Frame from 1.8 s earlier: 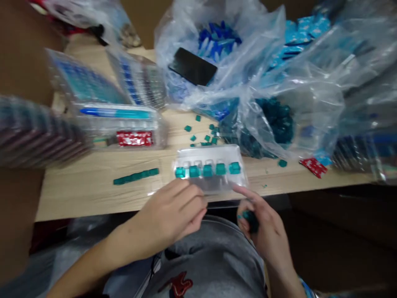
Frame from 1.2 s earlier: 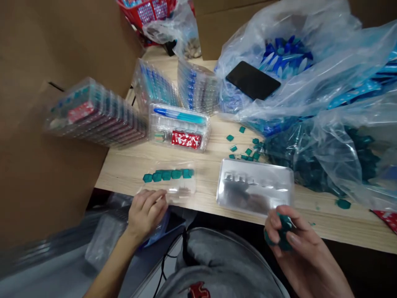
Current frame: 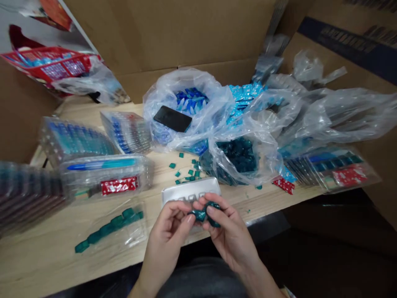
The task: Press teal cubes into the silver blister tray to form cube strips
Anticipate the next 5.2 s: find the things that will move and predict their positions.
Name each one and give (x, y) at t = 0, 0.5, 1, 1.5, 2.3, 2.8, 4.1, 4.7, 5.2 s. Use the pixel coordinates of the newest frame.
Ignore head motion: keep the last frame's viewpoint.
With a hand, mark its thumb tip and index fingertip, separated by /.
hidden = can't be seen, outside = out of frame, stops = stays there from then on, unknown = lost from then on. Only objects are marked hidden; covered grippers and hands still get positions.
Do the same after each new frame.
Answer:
first handful of teal cubes: (207, 214) (203, 218) (195, 231) (198, 227) (186, 272) (184, 237) (202, 210) (197, 210) (192, 225)
left hand: (192, 211)/(191, 210) (189, 221)/(194, 213) (191, 235)/(196, 227) (192, 231)/(195, 226) (187, 258)/(183, 273) (178, 238)/(188, 239) (165, 204)/(174, 200) (195, 223)/(195, 216) (186, 229)/(183, 229)
right hand: (207, 206)/(207, 195) (200, 219)/(197, 210) (202, 229)/(188, 223) (206, 226)/(195, 223) (221, 198)/(213, 204) (197, 231)/(186, 227) (202, 199)/(193, 197) (210, 200)/(191, 189) (188, 231)/(187, 223)

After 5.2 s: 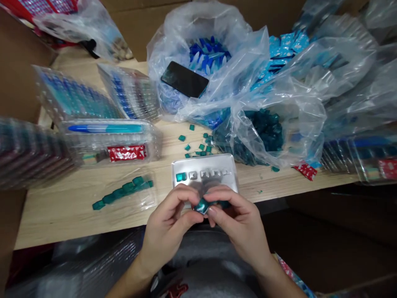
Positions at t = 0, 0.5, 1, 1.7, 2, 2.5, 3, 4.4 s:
first handful of teal cubes: (210, 205) (203, 200) (207, 196) (213, 188) (222, 183) (210, 204) (255, 187) (247, 178)
teal cube: hidden hidden (188, 173) (190, 179) stops
left hand: (203, 209)/(198, 208) (186, 206)/(189, 202) (163, 192)/(171, 189) (210, 197)/(210, 185) (209, 203)/(211, 201) (202, 209)/(204, 203) (210, 165)/(210, 160) (295, 135)/(281, 138)
right hand: (204, 210)/(204, 202) (196, 203)/(188, 190) (191, 180)/(186, 180) (244, 192)/(201, 166) (238, 181)/(221, 176) (205, 212)/(202, 200) (258, 181)/(252, 180) (257, 181)/(249, 173)

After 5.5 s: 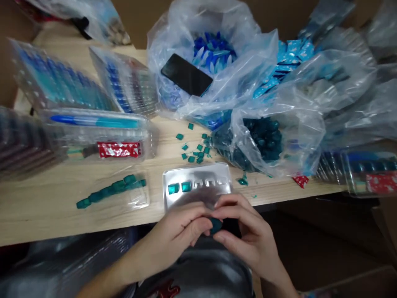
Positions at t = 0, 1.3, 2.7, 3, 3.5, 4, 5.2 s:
second handful of teal cubes: (215, 224) (154, 200) hidden hidden hidden hidden (200, 202)
teal cube: hidden (210, 187) (199, 187) stops
teal cube: hidden hidden hidden hidden hidden (280, 146) (207, 201)
left hand: (211, 214)/(214, 232) (150, 205)/(159, 189) (157, 214)/(161, 203) (152, 209)/(156, 198) (145, 211)/(152, 204) (174, 210)/(184, 205) (199, 202)/(205, 202)
right hand: (215, 230)/(211, 215) (211, 189)/(211, 187) (207, 196)/(192, 185) (192, 194)/(186, 191) (251, 153)/(244, 146) (275, 147)/(268, 145) (204, 216)/(201, 168)

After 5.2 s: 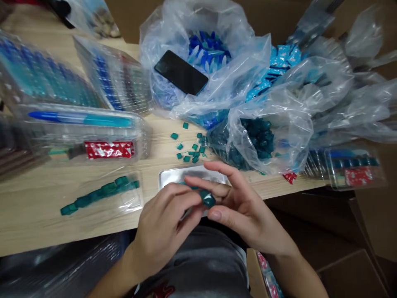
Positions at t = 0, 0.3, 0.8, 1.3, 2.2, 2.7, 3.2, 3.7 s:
second handful of teal cubes: (202, 201) (180, 210) (157, 204) (171, 207) (180, 210) (188, 209) (220, 222) (247, 191)
teal cube: (208, 199) (202, 201) (208, 181) stops
teal cube: hidden hidden hidden (198, 180) (219, 179) stops
left hand: (200, 201)/(206, 201) (194, 205)/(199, 208) (162, 209)/(171, 193) (177, 216)/(184, 184) (179, 211)/(182, 184) (188, 214)/(193, 186) (218, 231)/(222, 199) (206, 224)/(206, 219)
right hand: (207, 214)/(203, 167) (206, 213)/(195, 204) (211, 186)/(204, 179) (201, 205)/(194, 198) (220, 184)/(218, 181) (209, 213)/(204, 201) (231, 233)/(221, 227) (244, 197)/(245, 199)

